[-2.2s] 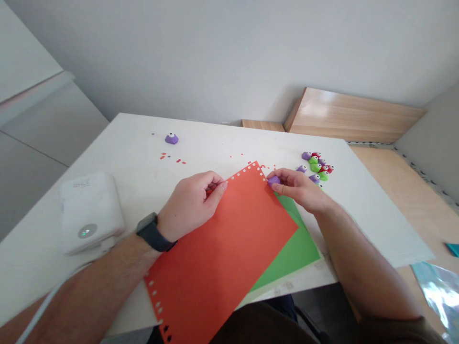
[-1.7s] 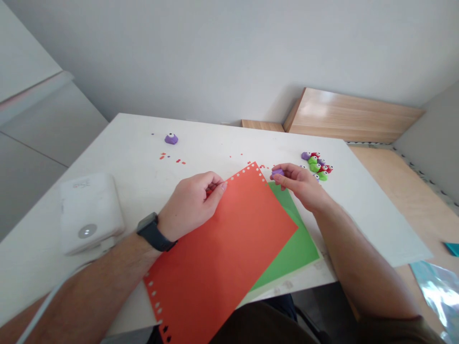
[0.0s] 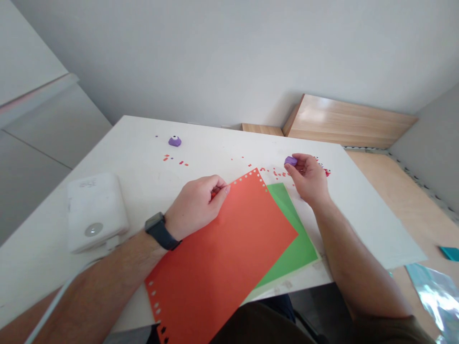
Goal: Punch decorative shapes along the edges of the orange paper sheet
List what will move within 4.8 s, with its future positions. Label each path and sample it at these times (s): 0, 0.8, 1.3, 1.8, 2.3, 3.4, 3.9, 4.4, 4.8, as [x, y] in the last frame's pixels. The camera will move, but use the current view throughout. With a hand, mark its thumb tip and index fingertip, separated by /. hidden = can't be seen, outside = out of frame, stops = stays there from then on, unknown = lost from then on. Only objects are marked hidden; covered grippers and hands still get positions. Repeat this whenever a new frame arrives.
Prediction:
orange paper sheet: [219, 254] [218, 258] [218, 259] [217, 261] [220, 266] [219, 266] [221, 255] [226, 247] [225, 247]
purple craft punch: [290, 161] [331, 189] [329, 189] stops
purple craft punch: [175, 141] [175, 141] [175, 141] [175, 141] [175, 141] [246, 143] [279, 173] [275, 180] [273, 184]
right hand: [287, 165]/[292, 156] [326, 189]/[332, 184] [322, 189]/[328, 182] [311, 186]/[318, 177] [228, 157]/[230, 144] [243, 145]/[241, 137] [281, 179]/[277, 170] [276, 182]/[273, 182] [276, 184]/[272, 185]

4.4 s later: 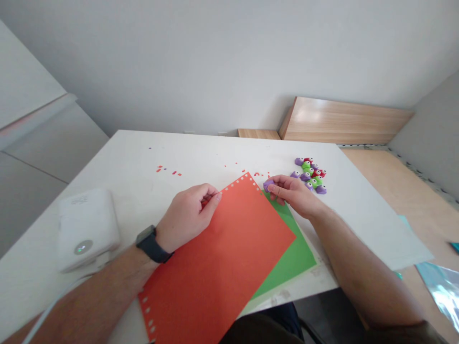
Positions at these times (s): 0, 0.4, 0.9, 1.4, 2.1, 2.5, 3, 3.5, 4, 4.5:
purple craft punch: [268, 184] [267, 189] [267, 190] [267, 192] [267, 191] [265, 194] stops
right hand: [268, 187]/[266, 187] [268, 189]/[265, 190] [268, 190]/[265, 191] [267, 192]/[264, 194] [267, 192]/[264, 193] [265, 197]/[262, 195] [264, 199]/[262, 197] [263, 202]/[260, 198] stops

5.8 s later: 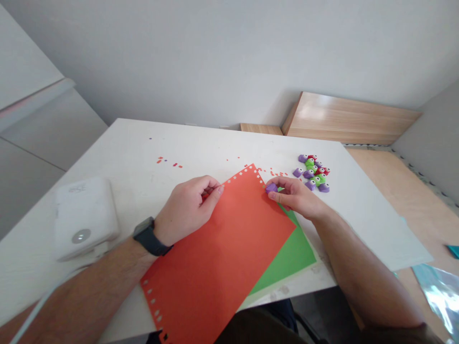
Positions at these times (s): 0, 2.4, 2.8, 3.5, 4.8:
orange paper sheet: [219, 251] [216, 257] [217, 255] [218, 250] [217, 284]
purple craft punch: [271, 188] [278, 176] [276, 178] [280, 173] [198, 167]
left hand: [224, 190]/[221, 194] [223, 193]/[221, 198] [222, 190]/[220, 195] [219, 186]/[218, 187] [222, 197]/[214, 212]
right hand: [268, 195]/[267, 191] [276, 174]/[275, 178] [276, 174]/[276, 179] [275, 176]/[276, 173] [196, 168]/[196, 165]

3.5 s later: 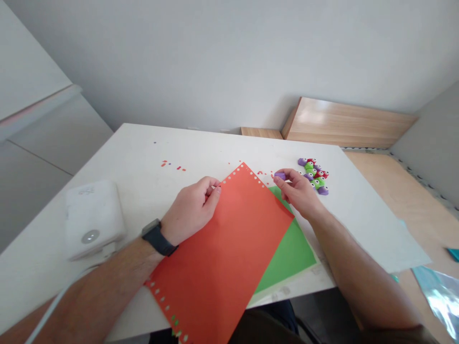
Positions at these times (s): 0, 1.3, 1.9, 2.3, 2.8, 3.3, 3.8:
orange paper sheet: [221, 250] [221, 283] [224, 278] [220, 277] [223, 271] [221, 270] [221, 267]
purple craft punch: [280, 176] [201, 170] [200, 171] [206, 162] [299, 180] hidden hidden
bunch of purple, green and red craft punches: [313, 173] [313, 173] [313, 173] [313, 173] [313, 173] [311, 173] [304, 163]
left hand: [222, 188]/[221, 189] [225, 199]/[218, 213] [222, 198]/[220, 209] [224, 198]/[222, 209] [224, 201]/[218, 211] stops
right hand: [276, 178]/[276, 176] [200, 171]/[199, 168] [211, 167]/[213, 160] [209, 164]/[210, 161] [298, 182]/[300, 179] [300, 179]/[319, 166] [296, 168]/[310, 153]

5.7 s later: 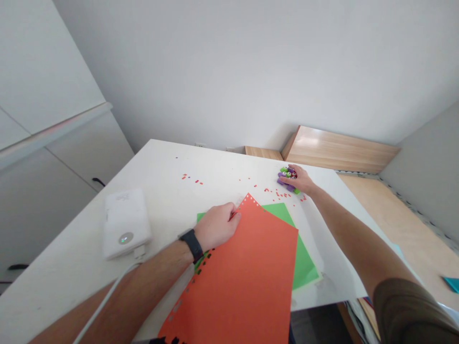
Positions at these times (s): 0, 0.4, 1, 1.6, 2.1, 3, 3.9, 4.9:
orange paper sheet: [242, 274] [241, 275] [241, 277] [239, 278] [241, 277] [239, 281] [240, 265] [238, 261]
purple craft punch: hidden hidden hidden hidden hidden [210, 183] [282, 188] [293, 196]
bunch of purple, green and red craft punches: [288, 178] [269, 173] [225, 171] [194, 175] stops
left hand: [239, 214]/[234, 222] [239, 213]/[234, 222] [239, 214]/[235, 222] [239, 215]/[239, 218] [238, 214]/[234, 222] [238, 213]/[237, 221] [240, 206]/[235, 214] [238, 203]/[233, 210]
right hand: [282, 178]/[288, 167] [264, 174]/[268, 163] [217, 176]/[223, 160] [180, 178]/[191, 163] [203, 194]/[208, 164] [213, 187]/[215, 181] [276, 193]/[279, 186] [275, 196]/[276, 195]

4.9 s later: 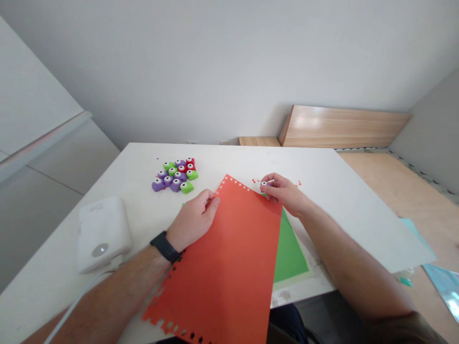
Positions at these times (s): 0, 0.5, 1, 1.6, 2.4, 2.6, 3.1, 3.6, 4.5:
purple craft punch: [265, 185] [256, 195] [256, 199] [262, 183] [261, 190] [260, 192] stops
right hand: [260, 186]/[263, 184] [258, 191]/[261, 190] [255, 207]/[255, 199] [261, 186]/[258, 182] [262, 192]/[256, 189] [260, 195]/[255, 190] [261, 196]/[256, 192] [261, 196]/[256, 194] [258, 199]/[256, 197]

